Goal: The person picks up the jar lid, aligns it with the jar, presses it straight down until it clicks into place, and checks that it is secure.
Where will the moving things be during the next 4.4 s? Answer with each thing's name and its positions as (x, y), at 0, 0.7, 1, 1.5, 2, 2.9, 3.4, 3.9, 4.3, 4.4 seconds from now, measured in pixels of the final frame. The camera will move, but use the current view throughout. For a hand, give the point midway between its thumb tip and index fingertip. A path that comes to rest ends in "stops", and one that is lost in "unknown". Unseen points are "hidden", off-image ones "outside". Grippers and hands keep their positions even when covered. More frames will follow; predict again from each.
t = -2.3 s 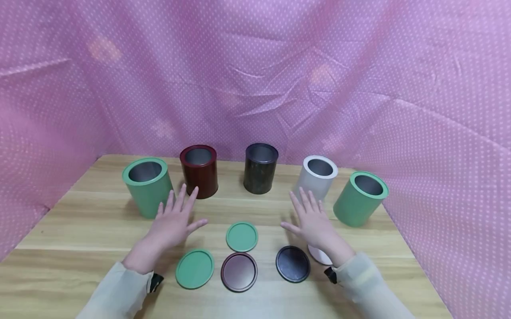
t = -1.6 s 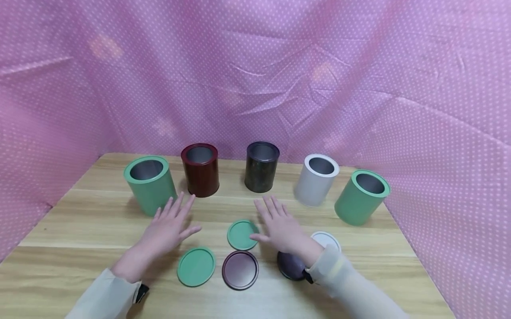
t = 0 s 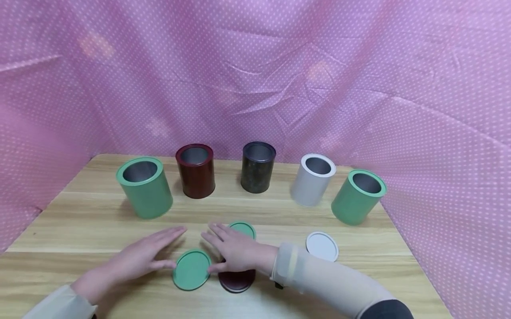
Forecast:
green round lid: (192, 269) (192, 269) (192, 269) (192, 269) (192, 269) (192, 269) (193, 262) (192, 251) (188, 242) (185, 238)
left hand: (180, 246) (183, 259) (182, 263) (182, 264) (183, 265) (184, 263) (183, 258) (182, 249) (178, 241) (175, 238)

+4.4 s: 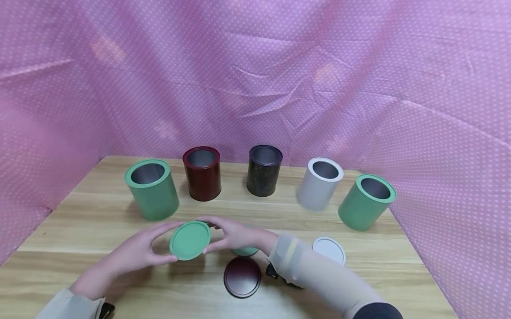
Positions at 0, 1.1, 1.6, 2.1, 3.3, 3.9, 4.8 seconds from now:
green round lid: (190, 240) (163, 203) (156, 188) (152, 176) (146, 166) stops
left hand: (180, 241) (151, 204) (144, 190) (140, 177) (131, 166) stops
right hand: (196, 236) (174, 200) (166, 187) (161, 175) (154, 166) stops

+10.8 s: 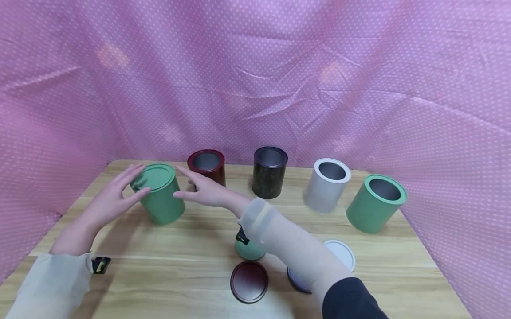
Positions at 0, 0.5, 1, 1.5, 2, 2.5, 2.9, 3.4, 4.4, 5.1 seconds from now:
left hand: (144, 176) (166, 182) (195, 193) (217, 215) (225, 236) (231, 256) (235, 266) (233, 270) stops
right hand: (171, 179) (195, 187) (218, 201) (236, 221) (244, 241) (254, 257) (257, 269) (253, 273) stops

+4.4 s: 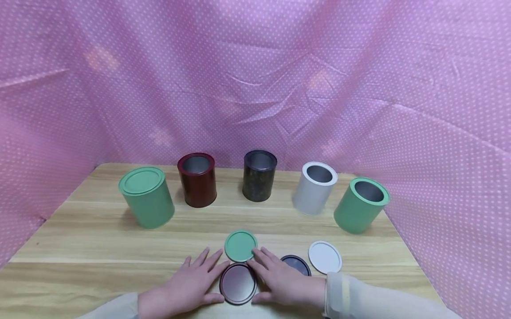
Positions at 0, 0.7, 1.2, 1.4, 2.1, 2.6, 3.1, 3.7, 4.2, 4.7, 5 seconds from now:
dark red round lid: (238, 284) (241, 284) (240, 284) (240, 285) (241, 284) (241, 279) (237, 272) (238, 267) (238, 264) (237, 255) (237, 247)
left hand: (225, 280) (229, 281) (228, 280) (228, 281) (230, 281) (230, 277) (226, 270) (226, 265) (227, 261) (228, 254) (226, 246)
right hand: (245, 278) (245, 279) (244, 280) (244, 281) (245, 280) (244, 276) (241, 269) (241, 265) (242, 262) (242, 252) (242, 244)

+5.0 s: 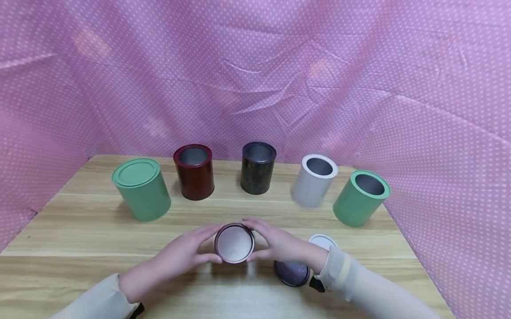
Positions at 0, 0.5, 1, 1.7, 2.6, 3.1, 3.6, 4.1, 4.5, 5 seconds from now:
dark red round lid: (234, 243) (232, 232) (228, 220) (224, 206) (215, 188) (210, 178) (206, 169) (201, 158) (200, 151) (199, 148)
left hand: (223, 241) (219, 230) (213, 218) (209, 205) (201, 188) (196, 177) (191, 169) (188, 157) (187, 152) (187, 148)
right hand: (240, 239) (238, 229) (235, 217) (231, 204) (222, 186) (217, 175) (213, 166) (211, 157) (211, 151) (210, 148)

